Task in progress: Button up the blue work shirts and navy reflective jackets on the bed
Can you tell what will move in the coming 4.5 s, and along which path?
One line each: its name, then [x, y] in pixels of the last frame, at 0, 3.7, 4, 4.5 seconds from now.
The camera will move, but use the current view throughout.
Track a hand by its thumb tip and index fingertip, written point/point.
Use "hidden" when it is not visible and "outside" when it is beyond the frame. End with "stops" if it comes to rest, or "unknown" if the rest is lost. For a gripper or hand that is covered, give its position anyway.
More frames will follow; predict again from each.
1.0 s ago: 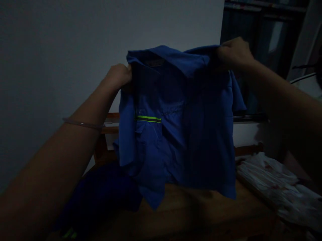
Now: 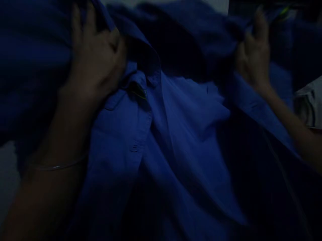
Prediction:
blue work shirt with reflective stripe: [184, 131] [172, 206] stops
left hand: [123, 57]/[122, 59] [156, 176]/[157, 172] stops

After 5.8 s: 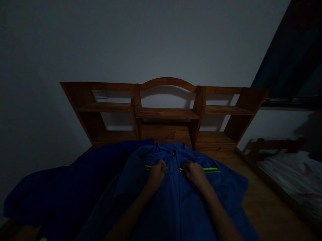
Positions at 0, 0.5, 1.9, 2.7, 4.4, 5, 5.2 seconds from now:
blue work shirt with reflective stripe: [179, 194] [178, 193] [173, 196] [174, 197] [174, 202] [175, 211] [176, 215]
right hand: [189, 169]/[184, 168] [188, 171]/[184, 170] [175, 174]/[173, 171] [174, 169]/[175, 170] outside/[187, 238] [185, 215]/[179, 210] [185, 212]/[178, 206]

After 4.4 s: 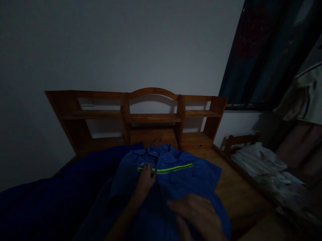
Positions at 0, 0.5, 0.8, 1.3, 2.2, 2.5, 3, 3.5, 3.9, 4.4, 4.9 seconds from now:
blue work shirt with reflective stripe: [164, 193] [165, 199] [165, 200] [164, 198] [163, 199] [164, 200] [164, 201] [163, 201] [163, 201] [167, 190] [155, 188]
left hand: [156, 173]/[155, 167] [158, 193]/[159, 194] [161, 190]/[160, 190] [162, 193]/[164, 192] [162, 193]/[157, 189] [161, 193]/[157, 189] [162, 193]/[156, 186] [163, 193]/[157, 185] [126, 178]/[122, 178] unknown
right hand: [180, 212]/[172, 202] [173, 199]/[168, 197] [173, 195]/[167, 192] [169, 193]/[163, 192] [168, 193]/[166, 193] [168, 192]/[166, 193] [167, 189]/[167, 192] [169, 186]/[168, 191] [202, 169]/[206, 163] [208, 141]/[208, 140] [196, 154]/[196, 145]

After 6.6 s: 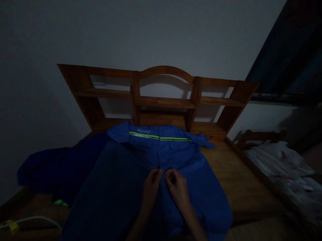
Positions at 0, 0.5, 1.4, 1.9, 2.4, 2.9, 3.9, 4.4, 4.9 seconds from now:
left hand: [161, 172]/[162, 174] [162, 174]/[160, 171] [165, 173]/[163, 169] [166, 172]/[165, 169] [166, 174]/[163, 171] [153, 201]/[157, 195] [164, 200]/[166, 199] [165, 198]/[167, 197] [165, 198]/[163, 193]
right hand: [167, 176]/[166, 175] [169, 177]/[167, 175] [174, 178]/[167, 174] [179, 190]/[173, 188] [186, 213]/[179, 212] [178, 221]/[170, 213] [175, 202]/[169, 198] [171, 198]/[171, 199] [170, 200]/[169, 199]

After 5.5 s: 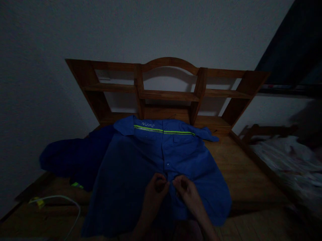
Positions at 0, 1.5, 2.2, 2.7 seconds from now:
blue work shirt with reflective stripe: [165, 166] [163, 156] stops
left hand: [169, 183]/[166, 181] [123, 151]/[116, 143] [165, 174]/[167, 169] [166, 171]/[168, 172]
right hand: [174, 181]/[175, 185] [204, 144]/[209, 136] [174, 179]/[169, 174] [175, 177]/[169, 173]

